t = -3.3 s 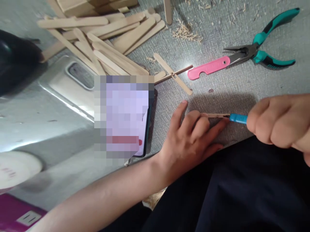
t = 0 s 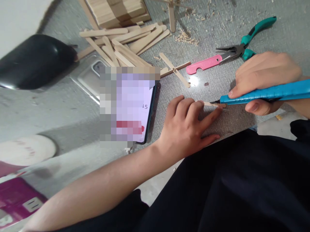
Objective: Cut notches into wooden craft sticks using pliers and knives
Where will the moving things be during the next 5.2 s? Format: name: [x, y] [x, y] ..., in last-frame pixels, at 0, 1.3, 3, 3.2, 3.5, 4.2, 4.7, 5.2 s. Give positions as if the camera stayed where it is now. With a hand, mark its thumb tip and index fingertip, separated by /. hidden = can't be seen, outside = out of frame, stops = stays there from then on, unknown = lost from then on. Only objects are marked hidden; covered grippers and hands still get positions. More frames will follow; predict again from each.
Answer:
wooden craft stick: [208, 104] [207, 104] [206, 110] [207, 108] [206, 103] [204, 89] [201, 86] [199, 87]
blue utility knife: [264, 94] hidden hidden hidden [267, 91] [276, 57] [229, 74] [272, 59]
left hand: [220, 135]/[220, 108] [220, 134]/[220, 111] [217, 132]/[216, 116] [219, 133]/[218, 113] [221, 134]/[218, 108] [200, 93]/[199, 105] [198, 91]/[200, 102] [199, 90]/[203, 102]

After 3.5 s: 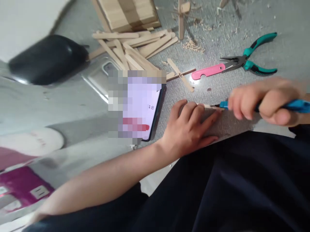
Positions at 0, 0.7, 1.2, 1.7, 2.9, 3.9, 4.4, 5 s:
wooden craft stick: [207, 106] [206, 94] [204, 91] [202, 93] [204, 114] [206, 127] [201, 116] [207, 116]
blue utility knife: [262, 105] [271, 76] [230, 81] [269, 74] [233, 99] [234, 105] [235, 102] [234, 97]
left hand: [219, 136]/[218, 112] [202, 97]/[200, 108] [201, 96]/[202, 105] [202, 96]/[204, 106] [217, 128]/[210, 129] [229, 148]/[206, 147] [227, 137]/[216, 129] [223, 130]/[216, 124]
right hand: [280, 128]/[262, 122] [268, 95]/[253, 75] [238, 82]/[233, 80] [244, 91]/[261, 84] [226, 118]/[243, 100] [230, 125]/[242, 107] [227, 120]/[241, 104] [226, 117]/[240, 98]

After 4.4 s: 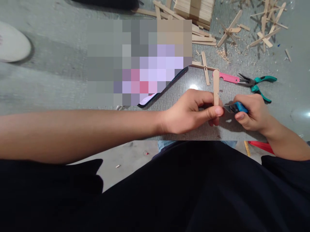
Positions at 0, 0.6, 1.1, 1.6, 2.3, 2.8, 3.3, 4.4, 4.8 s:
wooden craft stick: [217, 100] [220, 103] [220, 105] [219, 110] [219, 111] [219, 109] [218, 102] [213, 95] [212, 93]
blue utility knife: [239, 108] [239, 105] [236, 107] [235, 111] [232, 113] [231, 111] [233, 107] [234, 96] [241, 85]
left hand: [239, 117]/[217, 123] [236, 112]/[218, 119] [236, 115]/[218, 121] [232, 121]/[215, 128] [217, 120]/[212, 130] [217, 115]/[211, 128] [231, 113]/[217, 118] [224, 101]/[215, 108] [226, 99]/[214, 106]
right hand: [231, 117]/[240, 115] [230, 115]/[240, 110] [229, 118]/[238, 111] [228, 121]/[235, 114] [225, 123]/[234, 117] [225, 120]/[236, 117] [227, 111]/[243, 118] [217, 105]/[232, 96] [252, 101]/[253, 80]

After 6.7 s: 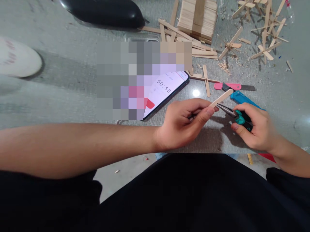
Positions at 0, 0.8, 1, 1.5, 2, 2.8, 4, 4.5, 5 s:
wooden craft stick: [214, 104] [215, 102] [215, 103] [214, 102] [216, 103] [213, 111] [216, 106] [215, 103] [215, 103]
left hand: [217, 108]/[215, 116] [216, 108]/[218, 114] [216, 108]/[217, 116] [215, 107]/[217, 116] [218, 109]/[219, 115] [220, 119]/[218, 114] [224, 111]/[212, 113] stops
right hand: [230, 124]/[232, 116] [231, 122]/[231, 115] [231, 122]/[231, 115] [230, 123]/[231, 115] [229, 122]/[231, 116] [230, 126]/[232, 127] [232, 130]/[233, 127] [232, 121]/[232, 117] [232, 120]/[232, 116]

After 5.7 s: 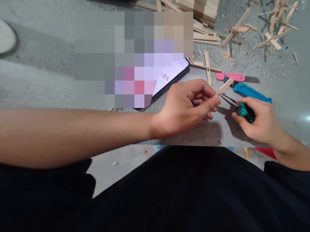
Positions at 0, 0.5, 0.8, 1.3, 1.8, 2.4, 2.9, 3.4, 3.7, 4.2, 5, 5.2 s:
teal-handled needle-nose pliers: [241, 109] [243, 111] [242, 111] [244, 107] [243, 101] [244, 104] [244, 103] [243, 106] [245, 104] [248, 106] [246, 108] [245, 110]
left hand: [226, 102]/[215, 103] [226, 104]/[212, 105] [220, 104]/[211, 105] [227, 105]/[213, 103] [228, 100]/[214, 100] [226, 101]/[213, 101] [223, 97]/[211, 98] [226, 96]/[215, 98] [222, 93]/[220, 95] [223, 94]/[219, 98] [222, 100]/[216, 102] [221, 103]/[215, 104]
right hand: [232, 114]/[234, 111] [236, 116]/[237, 115] [237, 116]/[237, 114] [241, 115]/[237, 109] [242, 105]/[241, 100] [242, 110]/[238, 106] [234, 109]/[234, 106] [234, 112]/[231, 108] [235, 111]/[233, 107] [237, 113]/[233, 106] [234, 114]/[235, 113] [234, 117]/[239, 119]

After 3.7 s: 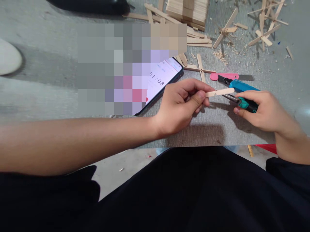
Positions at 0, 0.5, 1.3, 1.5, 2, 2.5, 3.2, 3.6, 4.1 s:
teal-handled needle-nose pliers: [242, 102] [244, 104] [242, 106] [241, 108] [240, 112] [239, 114] [240, 111] [245, 100] [242, 108]
left hand: [215, 93]/[214, 94] [217, 94]/[213, 98] [217, 100]/[211, 102] [216, 102]/[210, 104] [216, 104]/[209, 103] [221, 100]/[209, 103] [214, 96]/[204, 100] [215, 93]/[204, 96] [215, 101]/[209, 104]
right hand: [232, 110]/[230, 105] [234, 111]/[230, 105] [232, 112]/[233, 112] [231, 115]/[237, 117] [229, 124]/[239, 125] [236, 128]/[233, 130] [231, 116]/[234, 113] [235, 105]/[234, 101] [231, 114]/[226, 106]

